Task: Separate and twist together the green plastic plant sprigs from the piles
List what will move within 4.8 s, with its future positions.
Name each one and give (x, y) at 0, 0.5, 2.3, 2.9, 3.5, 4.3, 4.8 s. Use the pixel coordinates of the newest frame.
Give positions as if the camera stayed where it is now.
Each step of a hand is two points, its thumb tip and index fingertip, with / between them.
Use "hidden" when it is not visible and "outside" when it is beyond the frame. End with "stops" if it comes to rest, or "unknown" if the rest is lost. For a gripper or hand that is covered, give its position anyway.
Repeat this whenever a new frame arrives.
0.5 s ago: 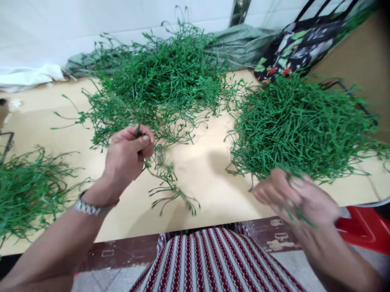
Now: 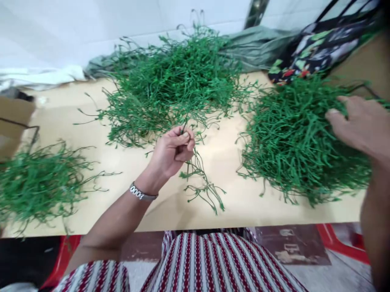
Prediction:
branching green plastic sprig: (198, 174) (195, 171) (214, 173) (204, 165) (208, 173) (208, 174) (214, 174)
left hand: (192, 138)/(190, 138) (194, 135)/(192, 140) (157, 173)/(160, 169) (198, 164)/(196, 168) (204, 171)/(203, 173) (205, 173)/(204, 175) (206, 176)/(208, 182)

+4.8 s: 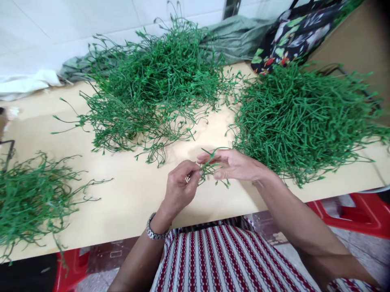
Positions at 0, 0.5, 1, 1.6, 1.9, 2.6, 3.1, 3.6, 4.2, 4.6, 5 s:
branching green plastic sprig: (207, 169) (216, 169) (202, 169) (198, 168) (195, 159) (196, 152) (203, 159) (210, 166) (206, 176) (207, 172) (202, 175)
left hand: (200, 172)/(201, 177) (206, 169)/(209, 173) (201, 166)/(200, 170) (197, 163)/(194, 163) (197, 156)/(193, 160) (196, 153)/(194, 155) (199, 156)/(197, 160) (201, 166)/(204, 170) (202, 172)/(203, 180) (199, 172)/(202, 179) (201, 171)/(200, 176)
right hand: (214, 174)/(199, 160) (202, 185)/(193, 163) (201, 171)/(204, 178) (205, 162)/(199, 163) (199, 151)/(198, 153) (200, 143)/(196, 145) (206, 159)/(202, 156) (206, 166)/(211, 169) (212, 168)/(216, 174) (203, 176)/(207, 177) (213, 170)/(212, 174)

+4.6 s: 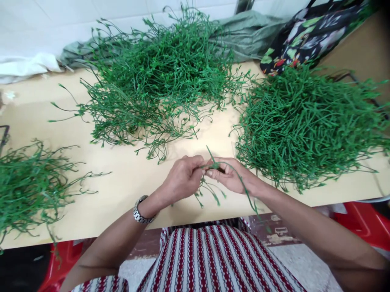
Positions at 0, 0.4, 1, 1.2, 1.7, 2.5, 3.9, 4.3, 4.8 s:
branching green plastic sprig: (208, 172) (204, 174) (199, 172) (198, 172) (186, 152) (202, 168) (198, 164) (199, 165) (197, 161)
small bunch of green plastic shoots: hidden (224, 164) (213, 170) (211, 171) (212, 167) (213, 161) (211, 156) stops
left hand: (201, 171)/(204, 179) (203, 170)/(202, 176) (205, 164)/(198, 164) (202, 160)/(197, 161) (191, 149)/(192, 151) (204, 156)/(201, 156) (197, 149)/(192, 150) (196, 148)/(189, 147) (195, 148)/(188, 150)
right hand: (205, 176)/(209, 177) (215, 170)/(214, 174) (201, 175)/(204, 176) (200, 173)/(203, 177) (212, 176)/(215, 186) (202, 165)/(200, 164) (209, 156)/(206, 159) (204, 156)/(204, 159) (201, 162)/(200, 163)

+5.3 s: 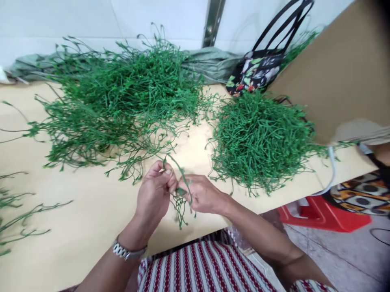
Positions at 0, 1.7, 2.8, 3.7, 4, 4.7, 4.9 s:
branching green plastic sprig: (177, 185) (133, 185) (169, 164) (142, 183) (134, 188) (162, 201) (159, 199)
small bunch of green plastic shoots: (182, 192) (218, 199) hidden hidden hidden hidden hidden
left hand: (174, 174)/(165, 171) (153, 165)/(137, 166) (167, 153)/(162, 154) (132, 174)/(124, 171) (126, 188)/(123, 180) (163, 209)/(170, 212) (160, 209)/(164, 215)
right hand: (183, 192)/(182, 198) (210, 194)/(222, 205) (232, 154)/(222, 143) (185, 188)/(179, 189) (182, 191)/(176, 192) (176, 194)/(170, 195) (176, 200)/(164, 191)

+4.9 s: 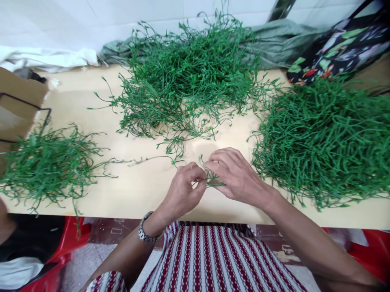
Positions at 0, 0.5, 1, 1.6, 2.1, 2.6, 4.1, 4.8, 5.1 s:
branching green plastic sprig: (201, 174) (201, 171) (206, 180) (211, 183) (212, 194) (212, 180) (198, 171) (201, 176) (202, 178)
left hand: (201, 182)/(205, 187) (206, 178)/(207, 181) (214, 182)/(215, 185) (210, 188)/(210, 194) (207, 203)/(206, 217) (212, 179)/(211, 182) (194, 172)/(198, 178) (203, 177)/(201, 179) (205, 176)/(202, 178)
right hand: (215, 178)/(206, 168) (217, 173)/(211, 171) (207, 196)/(191, 167) (217, 189)/(211, 184) (220, 204)/(229, 212) (226, 172)/(220, 174) (210, 177)/(211, 180) (206, 187)/(200, 170) (204, 186)/(205, 180)

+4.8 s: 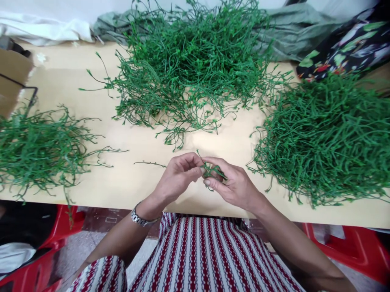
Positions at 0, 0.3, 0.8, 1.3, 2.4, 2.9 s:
branching green plastic sprig: (202, 169) (204, 171) (205, 167) (209, 159) (213, 162) (213, 167)
left hand: (206, 170)/(203, 173) (207, 170)/(204, 171) (207, 160)/(203, 166) (209, 148)/(204, 153) (221, 164)/(214, 170) (216, 170)/(209, 176)
right hand: (207, 181)/(202, 163) (206, 180)/(206, 173) (203, 171)/(211, 175) (211, 161)/(221, 173) (218, 171)/(222, 178) (213, 177)/(221, 180)

